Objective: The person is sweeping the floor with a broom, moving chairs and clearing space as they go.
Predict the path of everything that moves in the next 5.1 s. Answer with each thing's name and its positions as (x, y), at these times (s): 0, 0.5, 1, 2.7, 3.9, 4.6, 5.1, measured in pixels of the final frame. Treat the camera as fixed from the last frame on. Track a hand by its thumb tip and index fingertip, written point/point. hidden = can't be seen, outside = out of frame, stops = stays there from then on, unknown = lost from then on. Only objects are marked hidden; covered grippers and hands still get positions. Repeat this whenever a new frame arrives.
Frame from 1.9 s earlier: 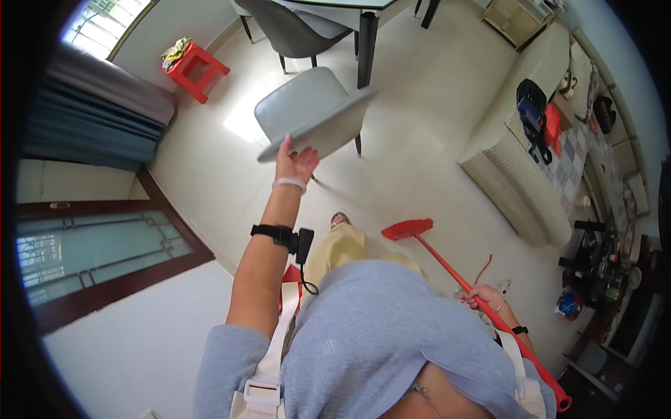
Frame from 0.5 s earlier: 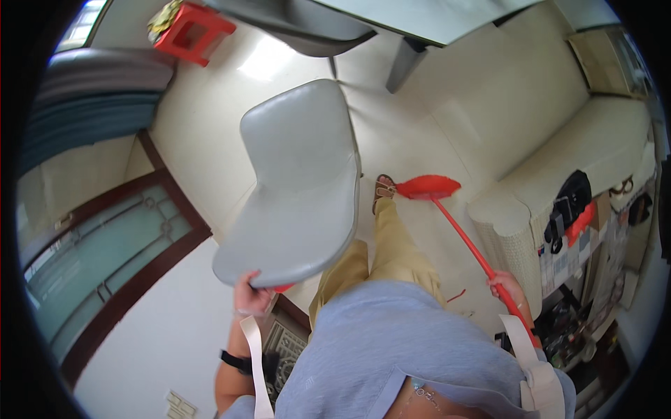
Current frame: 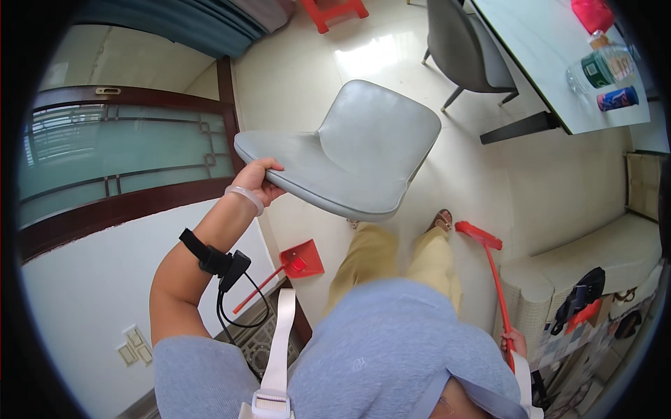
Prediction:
red broom: (499, 293) (448, 231) (398, 96) (469, 243) (341, 16) outside (237, 19)
gray dining chair: (341, 157) (236, 172) (248, 200) (251, 199) (201, 124) hidden hidden
mauve and blue curtain: (194, 21) (194, 21) (194, 21) (194, 21) (194, 21) outside (171, 2)
left hand: (282, 165)/(281, 163) (193, 198)/(195, 194) (197, 258)/(198, 254) (236, 253)/(234, 254) (213, 59)/(213, 58) outside (192, 8)/(194, 3)
right hand: (505, 334)/(505, 328) (463, 288)/(462, 279) (400, 102)/(404, 104) (476, 249)/(478, 251) (361, 9)/(362, 15) outside (229, 23)/(232, 25)

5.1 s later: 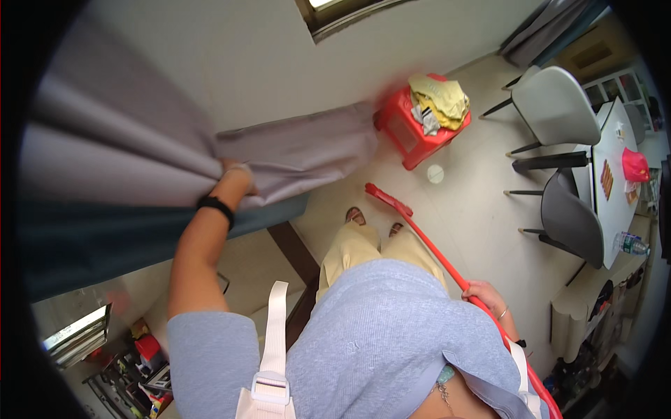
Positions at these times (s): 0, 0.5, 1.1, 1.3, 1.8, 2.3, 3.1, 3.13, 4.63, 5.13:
red broom: (456, 275) (447, 247) (429, 224) (413, 197) (376, 208) (348, 220) (393, 257) (397, 260) (390, 233) (417, 201)
mauve and blue curtain: (183, 173) (169, 240) (168, 305) (167, 313) (163, 315) (171, 312) (190, 304) (191, 305) (188, 293) (195, 251)
left hand: (260, 196)/(243, 174) (229, 250)/(212, 223) (193, 306)/(175, 292) (191, 311)/(173, 297) (186, 309)/(170, 297) (187, 309)/(172, 294) (211, 303)/(198, 296) (213, 304)/(201, 296) (210, 288)/(211, 278) (233, 255)/(234, 243)
right hand: (465, 293)/(461, 291) (463, 268)/(454, 252) (436, 232)/(428, 221) (423, 209)/(416, 198) (389, 222)/(383, 212) (357, 230)/(351, 220) (397, 266)/(386, 256) (403, 268)/(392, 256) (402, 239)/(387, 230) (416, 208)/(409, 196)

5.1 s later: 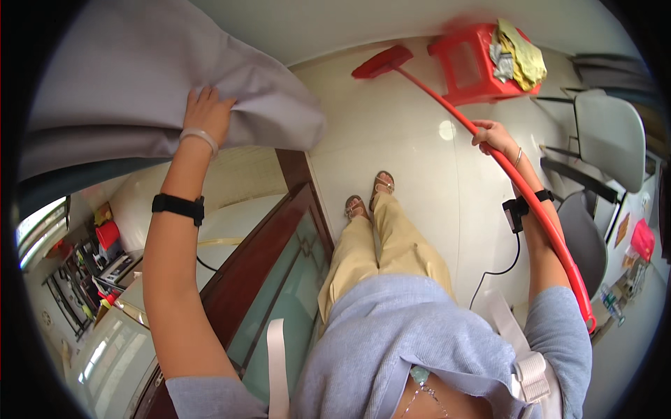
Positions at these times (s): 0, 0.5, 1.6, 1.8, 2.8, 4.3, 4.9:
red broom: (477, 133) (483, 262) (499, 256) (507, 299) (544, 266) (536, 103) (562, 102)
mauve and blue curtain: (173, 100) (240, 28) outside stops
red plastic stool with clothes on top: (484, 63) (484, 63) (484, 63) (484, 63) (484, 63) (385, 116) (395, 88)
left hand: (223, 111)/(229, 97) (308, 49)/(324, 32) (311, 202)/(309, 189) (362, 200)/(359, 186) (476, 102)/(462, 97) (344, 139)/(344, 141) (378, 115)/(370, 115)
right hand: (476, 140)/(469, 124) (484, 275)/(483, 258) (495, 262)/(496, 261) (503, 311)/(504, 309) (544, 281)/(544, 278) (587, 135)/(573, 120) (588, 133)/(579, 123)

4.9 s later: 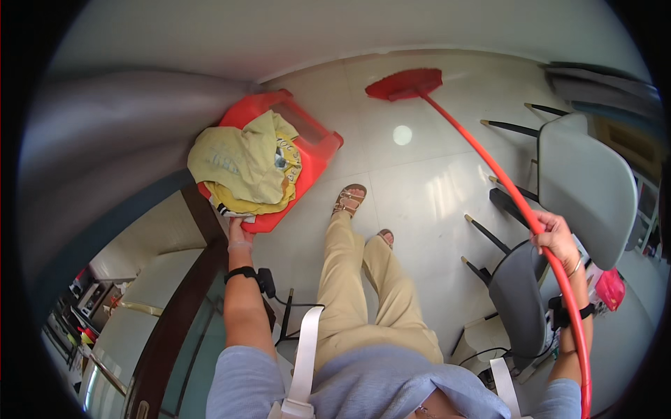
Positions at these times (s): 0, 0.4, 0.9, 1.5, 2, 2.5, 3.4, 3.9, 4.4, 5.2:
red broom: (503, 178) (560, 192) (539, 214) (463, 333) (458, 307) (434, 361) (449, 362) (424, 396) (402, 392) (410, 391)
left hand: (242, 213)/(240, 206) (262, 263)/(261, 258) (328, 224)/(323, 212) (279, 195)/(280, 180) (291, 242)/(289, 228) (296, 276)/(294, 261) (323, 318)/(321, 300) (339, 303)/(338, 287) (353, 313)/(351, 296) (400, 304)/(398, 287)
right hand: (536, 241)/(525, 217) (568, 228)/(564, 207) (538, 210)/(535, 207) (459, 347)/(458, 338) (451, 315)/(452, 302) (428, 367)/(429, 362) (449, 359)/(449, 354) (419, 403)/(420, 397) (399, 395)/(399, 392) (407, 393)/(407, 389)

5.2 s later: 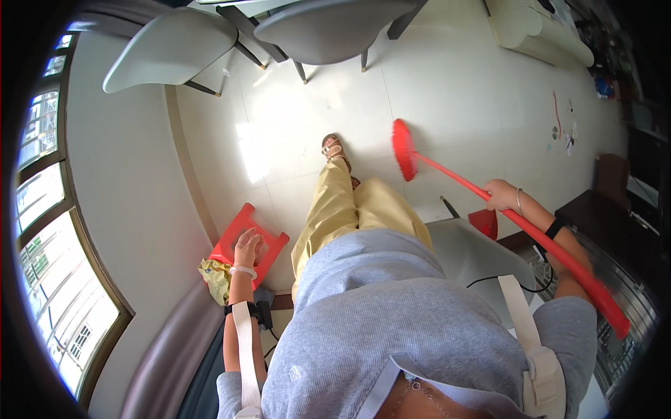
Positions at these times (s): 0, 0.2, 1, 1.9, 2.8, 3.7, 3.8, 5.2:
red broom: (493, 199) (509, 170) (545, 121) (557, 144) (552, 90) outside outside hidden
gray dining chair: (330, 31) (330, 31) (348, 24) (356, 20) (325, 42) outside stops
left hand: (257, 235)/(255, 228) (258, 204)/(257, 199) (329, 11)/(328, 26) (320, 24)/(321, 32) (305, 68)/(306, 78) outside outside unknown
right hand: (490, 208)/(488, 201) (510, 179)/(512, 173) (545, 125)/(539, 121) (561, 149)/(556, 145) (553, 94)/(553, 98) outside outside outside

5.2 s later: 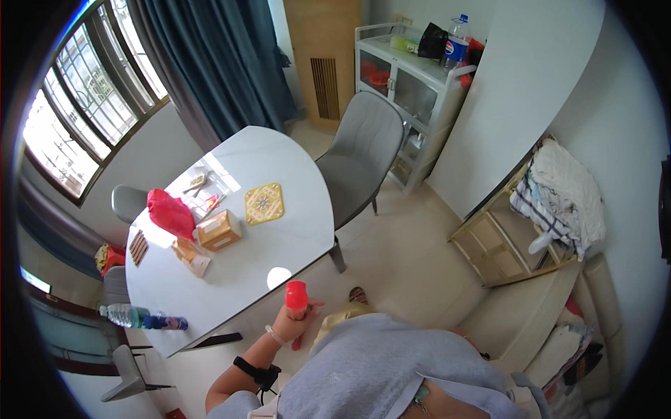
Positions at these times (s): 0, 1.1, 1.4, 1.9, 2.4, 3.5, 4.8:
red broom: (297, 312) (311, 270) (321, 286) (319, 287) (306, 282) (406, 243) (431, 218)
gray dining chair: (356, 157) (356, 157) (360, 147) (356, 157) (390, 193) (482, 295) (469, 238)
left hand: (318, 312)/(321, 305) (331, 268)/(330, 261) (331, 282)/(322, 275) (330, 277)/(321, 273) (323, 280)/(323, 272) (422, 261)/(428, 256) (458, 248)/(463, 247)
right hand: (447, 336)/(450, 337) (409, 144)/(414, 138) (389, 130)/(392, 133) (390, 145)/(396, 147) (431, 194)/(432, 197) (547, 318)/(550, 315) (564, 203)/(560, 205)

